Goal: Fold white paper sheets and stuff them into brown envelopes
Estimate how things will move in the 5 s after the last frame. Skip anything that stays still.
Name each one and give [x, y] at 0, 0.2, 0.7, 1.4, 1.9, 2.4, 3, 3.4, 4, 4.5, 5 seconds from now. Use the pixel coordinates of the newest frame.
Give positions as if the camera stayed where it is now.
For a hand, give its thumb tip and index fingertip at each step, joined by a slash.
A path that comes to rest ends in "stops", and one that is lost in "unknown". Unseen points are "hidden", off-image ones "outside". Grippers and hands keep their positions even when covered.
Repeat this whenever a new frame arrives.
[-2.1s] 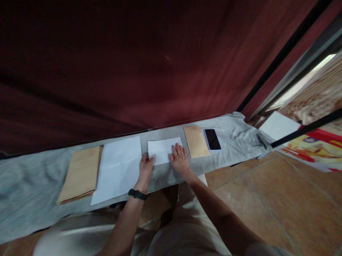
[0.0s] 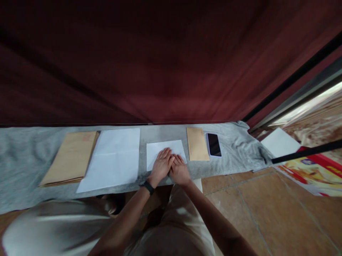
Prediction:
left hand: [173, 159]/[174, 152] [169, 156]/[171, 148] [168, 161]/[169, 152] [168, 172]/[171, 164] [164, 169]/[171, 163] [164, 163]/[166, 159] [166, 151]/[167, 143] [166, 165]/[168, 156] [162, 165]/[163, 156] [162, 154]/[162, 145] [165, 153]/[165, 144]
right hand: [169, 167]/[166, 157] [169, 169]/[164, 161] [173, 164]/[168, 161] [165, 151]/[162, 145] [171, 159]/[167, 153] [170, 163]/[165, 157] [171, 170]/[165, 168] [173, 166]/[167, 164] [164, 155]/[163, 148] [164, 154]/[164, 147] [171, 153]/[173, 144]

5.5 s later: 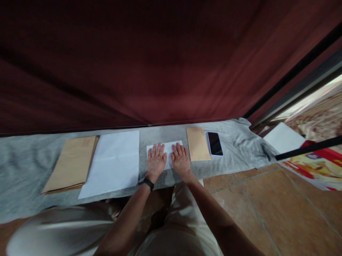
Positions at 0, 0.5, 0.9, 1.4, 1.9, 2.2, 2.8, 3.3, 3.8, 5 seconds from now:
right hand: [172, 155]/[173, 146] [165, 156]/[164, 148] [171, 156]/[172, 147] [171, 156]/[172, 147] [172, 156]/[172, 147] [167, 157]/[165, 149] [172, 157]/[172, 148] [172, 157]/[172, 148] [172, 157]/[172, 148] [169, 177]/[168, 166]

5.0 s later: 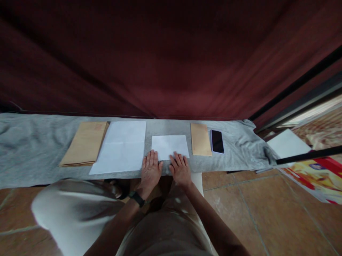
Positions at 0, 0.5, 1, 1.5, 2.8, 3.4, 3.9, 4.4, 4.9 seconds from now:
folded white paper sheet: [170, 147] [169, 147] [170, 147] [170, 147] [169, 148] [175, 137] [172, 152] stops
left hand: [161, 163]/[157, 153] [174, 154]/[173, 146] [174, 149]/[172, 140] [173, 150]/[172, 140] [158, 148]/[156, 143] [154, 140]/[157, 141] [176, 156]/[178, 149] [174, 149]/[175, 142] [169, 151]/[168, 143]
right hand: [171, 166]/[170, 156] [171, 167]/[170, 159] [171, 166]/[170, 158] [173, 168]/[170, 161] [182, 146]/[181, 146] [182, 154]/[176, 149] [174, 170]/[168, 164] [175, 172]/[168, 164] [172, 174]/[168, 165]

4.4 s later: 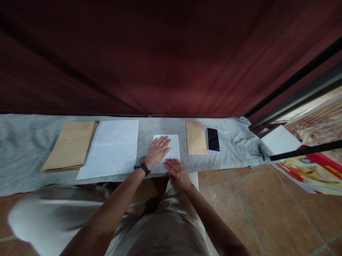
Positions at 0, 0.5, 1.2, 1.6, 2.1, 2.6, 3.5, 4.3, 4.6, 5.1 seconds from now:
left hand: [169, 149]/[170, 141] [164, 151]/[163, 142] [168, 160]/[167, 149] [168, 160]/[168, 148] [169, 162]/[169, 151] [169, 162]/[171, 152] [171, 170]/[173, 158] [168, 174]/[171, 162] [164, 172]/[168, 162] [158, 169]/[169, 161]
right hand: [170, 172]/[163, 165] [167, 175]/[162, 166] [169, 151]/[168, 143] [169, 146]/[170, 138] [173, 138]/[171, 134] [177, 134]/[175, 133] [167, 141]/[165, 134] [173, 155]/[171, 147] [172, 172]/[169, 162] [172, 171]/[169, 162]

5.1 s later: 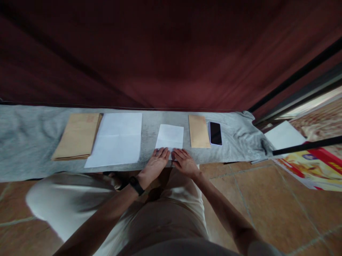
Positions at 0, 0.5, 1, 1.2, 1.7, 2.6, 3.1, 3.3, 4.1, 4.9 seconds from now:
left hand: [161, 161]/[171, 154] [159, 167]/[167, 160] [158, 151]/[156, 153] [159, 147]/[156, 152] [156, 146]/[155, 141] [157, 138]/[158, 135] [157, 136]/[158, 133] [157, 136]/[159, 133] [159, 136]/[159, 134] [165, 140]/[167, 134]
right hand: [174, 163]/[171, 154] [179, 163]/[171, 161] [180, 153]/[179, 154] [180, 150]/[180, 152] [180, 147]/[180, 148] [180, 138]/[181, 137] [179, 135]/[181, 135] [179, 135]/[182, 134] [168, 143]/[172, 135] [170, 144]/[172, 135]

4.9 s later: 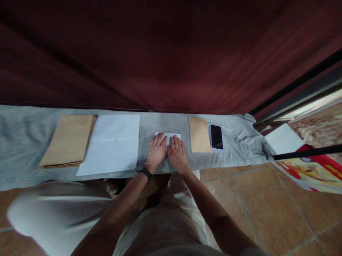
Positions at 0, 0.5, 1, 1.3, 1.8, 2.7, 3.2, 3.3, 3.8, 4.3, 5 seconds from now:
left hand: [165, 145]/[166, 138] [171, 154]/[168, 142] [171, 157]/[171, 144] [170, 156]/[169, 145] [169, 157]/[169, 145] [168, 154]/[166, 143] [177, 147]/[175, 137] [176, 147]/[173, 136] [167, 147]/[164, 136] [166, 147]/[162, 136] [165, 147]/[160, 137]
right hand: [169, 148]/[171, 138] [170, 148]/[171, 139] [178, 147]/[180, 139] [170, 145]/[170, 136] [166, 146]/[165, 138] [173, 145]/[176, 136] stops

